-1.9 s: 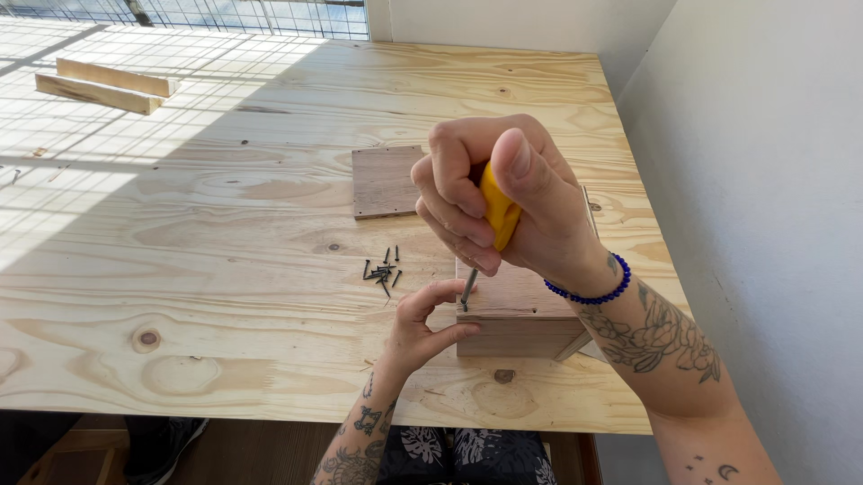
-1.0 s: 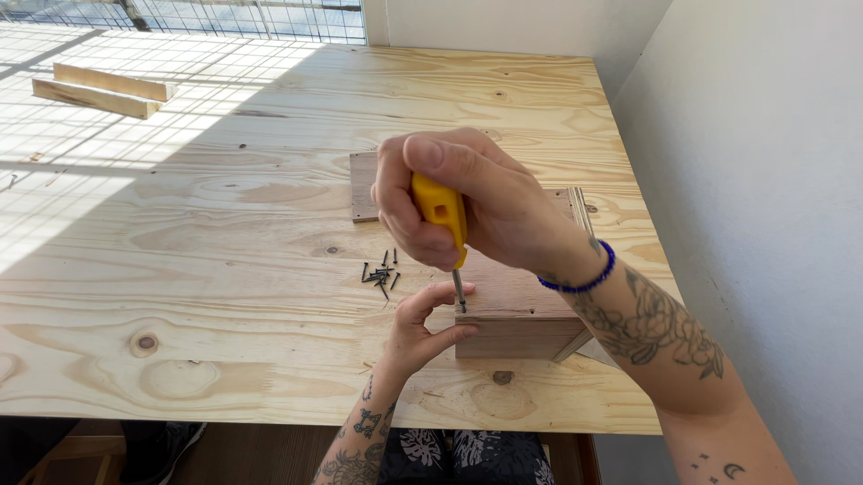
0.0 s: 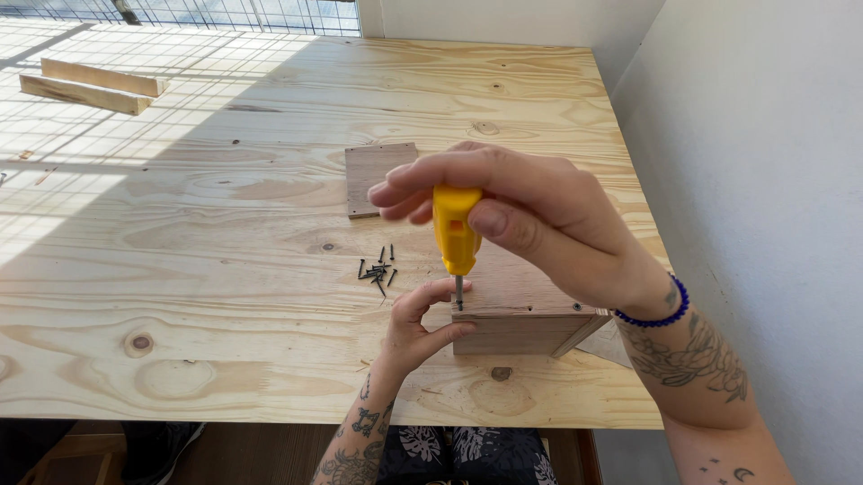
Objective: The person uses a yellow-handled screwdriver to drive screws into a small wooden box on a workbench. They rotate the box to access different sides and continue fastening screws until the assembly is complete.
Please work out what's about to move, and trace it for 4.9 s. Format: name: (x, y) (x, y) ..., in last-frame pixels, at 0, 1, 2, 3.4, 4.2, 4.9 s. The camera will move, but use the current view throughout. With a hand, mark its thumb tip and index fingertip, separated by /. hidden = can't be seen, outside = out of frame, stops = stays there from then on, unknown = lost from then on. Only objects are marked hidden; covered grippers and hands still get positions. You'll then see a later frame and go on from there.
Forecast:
yellow-handled screwdriver: (458, 242) (449, 238) (473, 230) (452, 241) (468, 231) (459, 250)
right hand: (490, 205)/(402, 190) (477, 218)/(462, 195) (470, 223)/(499, 158) (469, 221)/(456, 183) (455, 234)/(490, 167) (472, 241)/(449, 211)

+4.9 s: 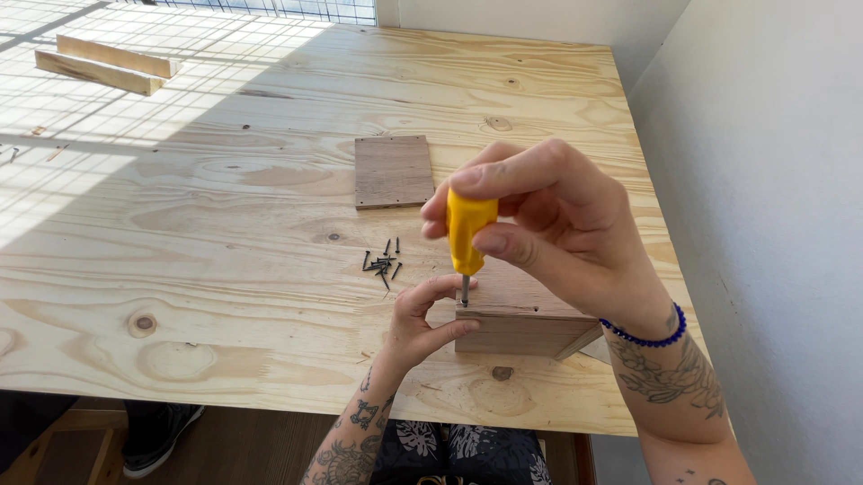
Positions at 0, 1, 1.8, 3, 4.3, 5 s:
yellow-handled screwdriver: (468, 242) (467, 241) (443, 249) (444, 236) (437, 234) (453, 236)
left hand: (478, 324)/(468, 284) (478, 326)/(470, 283) (478, 324)/(471, 284) (477, 324)/(470, 282) (478, 321)/(467, 302) (479, 324)/(473, 284)
right hand: (482, 234)/(460, 202) (465, 225)/(459, 168) (438, 241)/(404, 220) (429, 240)/(411, 187) (416, 229)/(412, 178) (466, 236)/(427, 204)

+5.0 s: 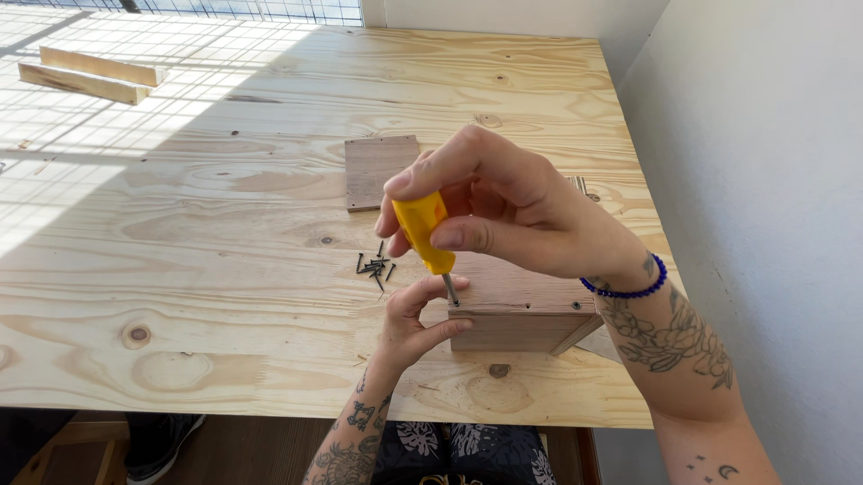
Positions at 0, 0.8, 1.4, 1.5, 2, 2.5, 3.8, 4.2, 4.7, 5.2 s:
yellow-handled screwdriver: (429, 240) (408, 251) (405, 264) (417, 269) (424, 263) (425, 247) (440, 230) (452, 253) (429, 256) (442, 233)
left hand: (471, 323)/(464, 283) (469, 318)/(454, 303) (470, 319)/(452, 288) (471, 321)/(459, 286) (471, 323)/(462, 290) (471, 323)/(462, 283) stops
right hand: (442, 239)/(401, 209) (389, 264)/(367, 212) (401, 270)/(364, 236) (425, 292)/(374, 277) (440, 254)/(393, 254) (441, 232)/(401, 205) (439, 243)/(407, 194) (470, 259)/(445, 230) (448, 256)/(412, 222) (430, 218)/(446, 170)

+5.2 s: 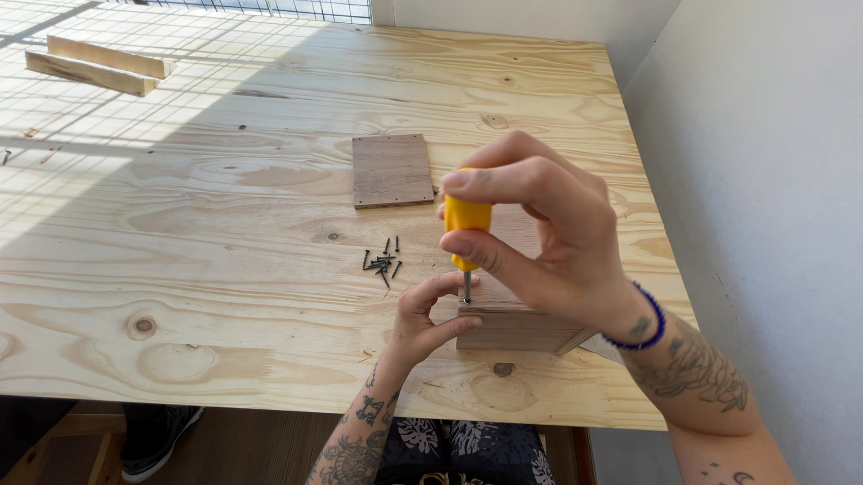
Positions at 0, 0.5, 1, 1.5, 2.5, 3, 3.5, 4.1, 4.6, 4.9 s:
yellow-handled screwdriver: (467, 229) (448, 231) (441, 227) (445, 253) (452, 219) (461, 226) (449, 240) (431, 245) (444, 221) (457, 246)
left hand: (481, 322)/(472, 279) (481, 321)/(474, 282) (478, 323)/(470, 281) (479, 323)/(472, 285) (477, 322)/(468, 280) (477, 323)/(468, 280) (476, 323)/(460, 294) (478, 322)/(466, 295) (478, 321)/(471, 282) (478, 323)/(467, 276)
right hand: (454, 214)/(473, 168) (433, 239)/(415, 197) (470, 229)/(440, 213) (451, 242)/(432, 208) (434, 229)/(430, 189) (489, 233)/(471, 191) (445, 235)/(429, 192) (419, 238)/(416, 203) (427, 225)/(420, 176) (450, 259)/(449, 209)

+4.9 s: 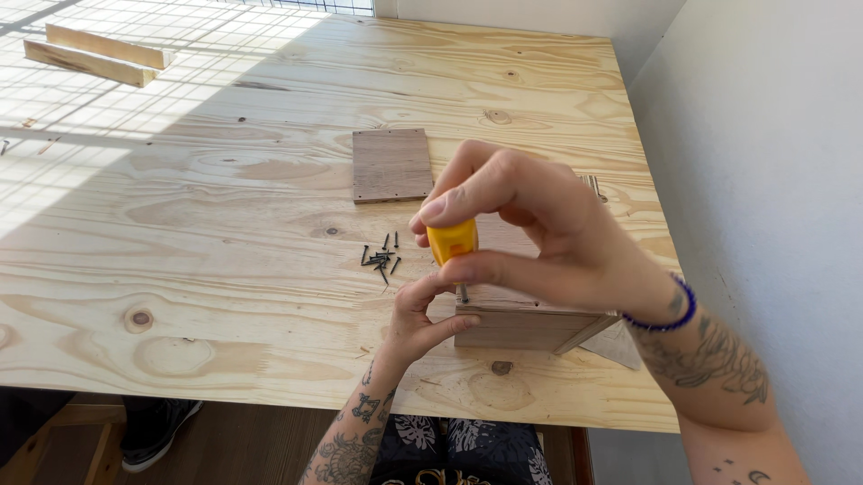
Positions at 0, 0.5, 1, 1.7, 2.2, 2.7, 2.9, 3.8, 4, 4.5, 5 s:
yellow-handled screwdriver: (454, 245) (449, 236) (510, 244) (472, 247) (440, 260) (466, 223) (446, 229) (482, 234) (470, 233) (475, 222) (606, 363)
left hand: (477, 321)/(467, 274) (478, 320)/(468, 285) (470, 320)/(461, 296) (476, 321)/(469, 281) (473, 316)/(469, 283) (474, 310)/(463, 303) (474, 320)/(471, 286) (473, 316)/(462, 281) (476, 317)/(468, 277) (476, 316)/(464, 295) (384, 235)/(385, 237)
right hand: (448, 257)/(447, 206) (445, 253)/(432, 210) (518, 334)/(509, 269) (432, 233)/(465, 235) (367, 271)/(446, 282) (457, 290)/(497, 269) (439, 299)/(488, 263) (443, 239)/(470, 266) (416, 256)/(480, 276) (406, 184)/(453, 247) outside/(586, 406)

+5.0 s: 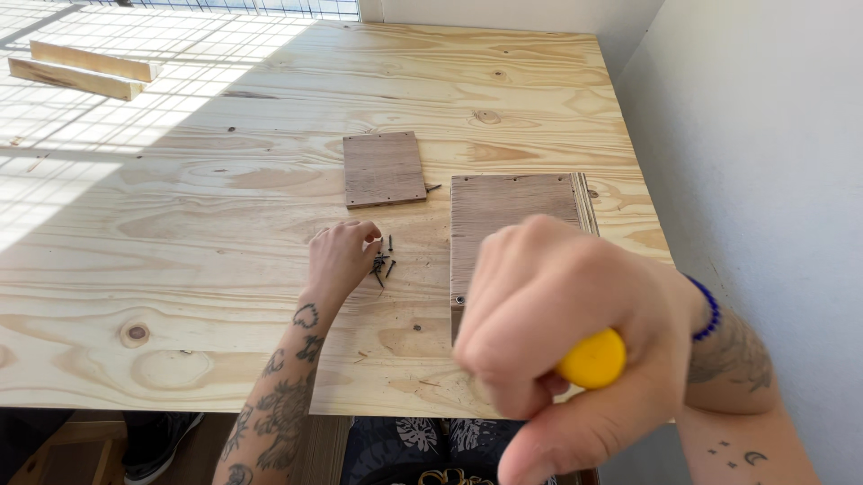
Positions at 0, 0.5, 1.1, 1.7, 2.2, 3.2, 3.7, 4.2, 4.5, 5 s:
yellow-handled screwdriver: (588, 358) (721, 406) (728, 434) (729, 398) (694, 239) (596, 198) (625, 190) (615, 196) (592, 189) (589, 195)
left hand: (378, 238)/(379, 240) (364, 235)/(366, 250) (513, 288)/(550, 284) (523, 292)/(531, 297) (534, 296)/(527, 300) (529, 294)/(522, 295) (530, 296)/(522, 295) (529, 296)/(522, 293) (528, 295)/(521, 295) (672, 197)/(704, 82)
right hand: outside/(571, 401) (709, 469)/outside (698, 479)/outside outside (767, 170)/(750, 216) (610, 89)/(559, 167) (749, 40)/(633, 192) (714, 61)/(599, 202) (678, 49)/(594, 203) (579, 236)/(570, 168)

